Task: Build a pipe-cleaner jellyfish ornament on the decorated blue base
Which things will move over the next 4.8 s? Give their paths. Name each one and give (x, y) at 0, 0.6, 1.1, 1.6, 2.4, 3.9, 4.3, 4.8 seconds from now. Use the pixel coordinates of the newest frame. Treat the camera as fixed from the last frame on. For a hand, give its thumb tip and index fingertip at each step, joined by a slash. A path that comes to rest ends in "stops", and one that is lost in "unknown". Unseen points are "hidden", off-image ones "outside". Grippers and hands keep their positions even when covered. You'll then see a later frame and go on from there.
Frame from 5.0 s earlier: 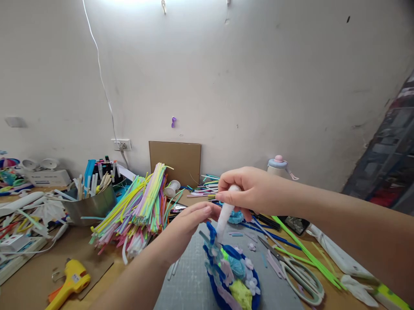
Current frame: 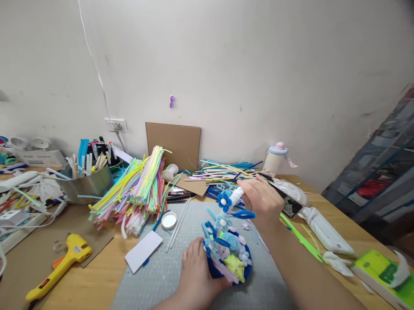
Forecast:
decorated blue base with white arched stem: (228, 246) (227, 247) (228, 248) (227, 242) (229, 245) (241, 243) stops
right hand: (240, 191)/(237, 183) (244, 197)/(231, 193) (235, 199)/(233, 195) (238, 198)/(236, 193) (247, 202)/(244, 197) (252, 178)/(258, 197) (249, 177)/(259, 193) (247, 175)/(249, 191)

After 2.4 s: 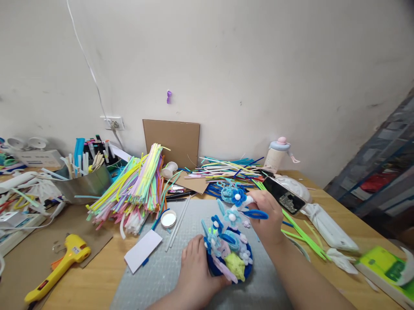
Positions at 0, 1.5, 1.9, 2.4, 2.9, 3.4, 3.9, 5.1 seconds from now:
decorated blue base with white arched stem: (229, 245) (229, 244) (228, 243) (230, 241) (230, 241) (228, 239) (228, 240) (215, 237)
left hand: (229, 283)/(210, 240) (261, 187)/(248, 203) (263, 189)/(252, 200) (256, 186)/(254, 203) (255, 198)/(253, 214) (255, 197)/(247, 212) (252, 195)/(246, 211) (205, 202)/(209, 204)
right hand: (248, 201)/(245, 195) (253, 176)/(260, 195) (250, 174)/(261, 192) (248, 172)/(250, 190) (245, 173)/(250, 196) (245, 170)/(251, 190) (243, 169)/(251, 188) (231, 177)/(230, 198)

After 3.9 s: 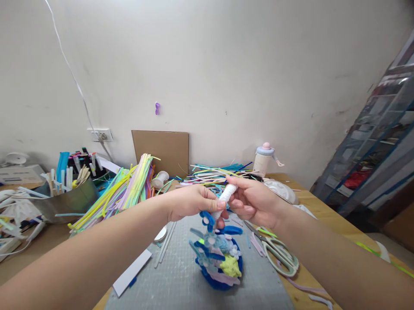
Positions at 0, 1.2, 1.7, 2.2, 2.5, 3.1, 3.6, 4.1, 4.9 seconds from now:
decorated blue base with white arched stem: (219, 251) (199, 253) (198, 254) (195, 252) (195, 252) (194, 252) (196, 252) (195, 254) (200, 251)
left hand: (232, 205)/(228, 221) (190, 214)/(196, 215) (192, 212)/(196, 215) (195, 215)/(196, 218) (195, 214)/(197, 217) (191, 214)/(194, 215) (192, 215)/(194, 217) (188, 216)/(197, 215) unknown
right hand: (226, 178)/(232, 198) (213, 188)/(212, 208) (202, 189)/(205, 208) (200, 190)/(206, 209) (201, 189)/(204, 206) (203, 183)/(203, 206) (220, 176)/(222, 194) (222, 175)/(221, 195) unknown

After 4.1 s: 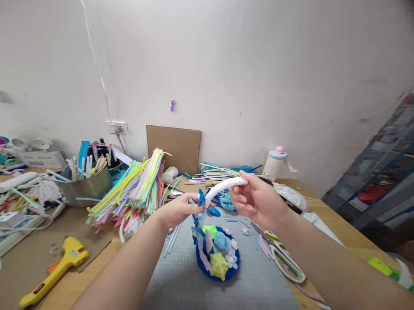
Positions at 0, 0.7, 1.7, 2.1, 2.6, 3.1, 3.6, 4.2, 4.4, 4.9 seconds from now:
decorated blue base with white arched stem: (215, 243) (208, 236) stops
light blue pipe-cleaner jellyfish: (227, 201) (227, 201) (233, 202) (246, 190) (264, 302) outside (236, 230) (240, 224) stops

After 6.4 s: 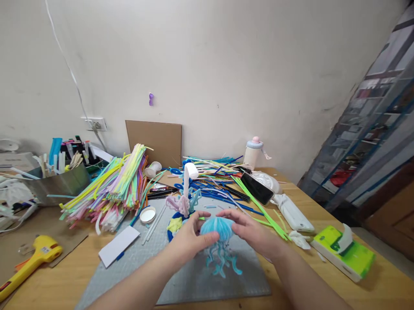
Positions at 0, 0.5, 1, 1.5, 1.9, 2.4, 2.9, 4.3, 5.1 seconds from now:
decorated blue base with white arched stem: (183, 215) (183, 215) (183, 215) (189, 224) (190, 216) (190, 209) stops
light blue pipe-cleaner jellyfish: (217, 232) (223, 274) (235, 204) (226, 196) (218, 225) (218, 231) stops
white spool of bead string: (153, 170) (153, 170) (153, 170) (153, 170) (153, 170) (153, 170) (153, 170) (154, 167) (137, 229)
left hand: (219, 235)/(213, 217) outside/(215, 244) (179, 250)/(168, 220) (190, 252)/(172, 213) (189, 243)/(172, 206) (191, 232)/(176, 201) (171, 244)/(156, 213) (158, 170)/(157, 169) (130, 219)/(143, 210)
right hand: (231, 225)/(218, 215) (237, 302)/(219, 259) (238, 217)/(236, 205) (230, 207)/(227, 206) (228, 233)/(226, 235) (226, 242)/(225, 236) (224, 246)/(220, 233) (267, 211)/(264, 204) (241, 227)/(251, 242)

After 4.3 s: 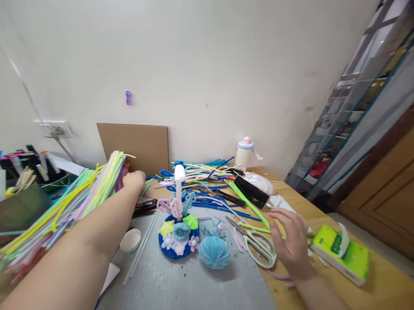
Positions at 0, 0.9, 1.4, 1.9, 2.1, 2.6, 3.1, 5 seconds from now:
white spool of bead string: (138, 177) (111, 284) outside outside outside outside outside outside
pale-handled scissors: (255, 242) (255, 242) (255, 242) (255, 242) (255, 242) (255, 242) (255, 242) outside
left hand: (143, 181)/(141, 180) (99, 271)/(121, 249) outside outside/(155, 307) outside/(144, 290) outside/(148, 295) outside (180, 287)/(178, 297)
right hand: (272, 225)/(268, 217) (248, 251)/(261, 268) outside outside outside outside (224, 263)/(218, 271) outside

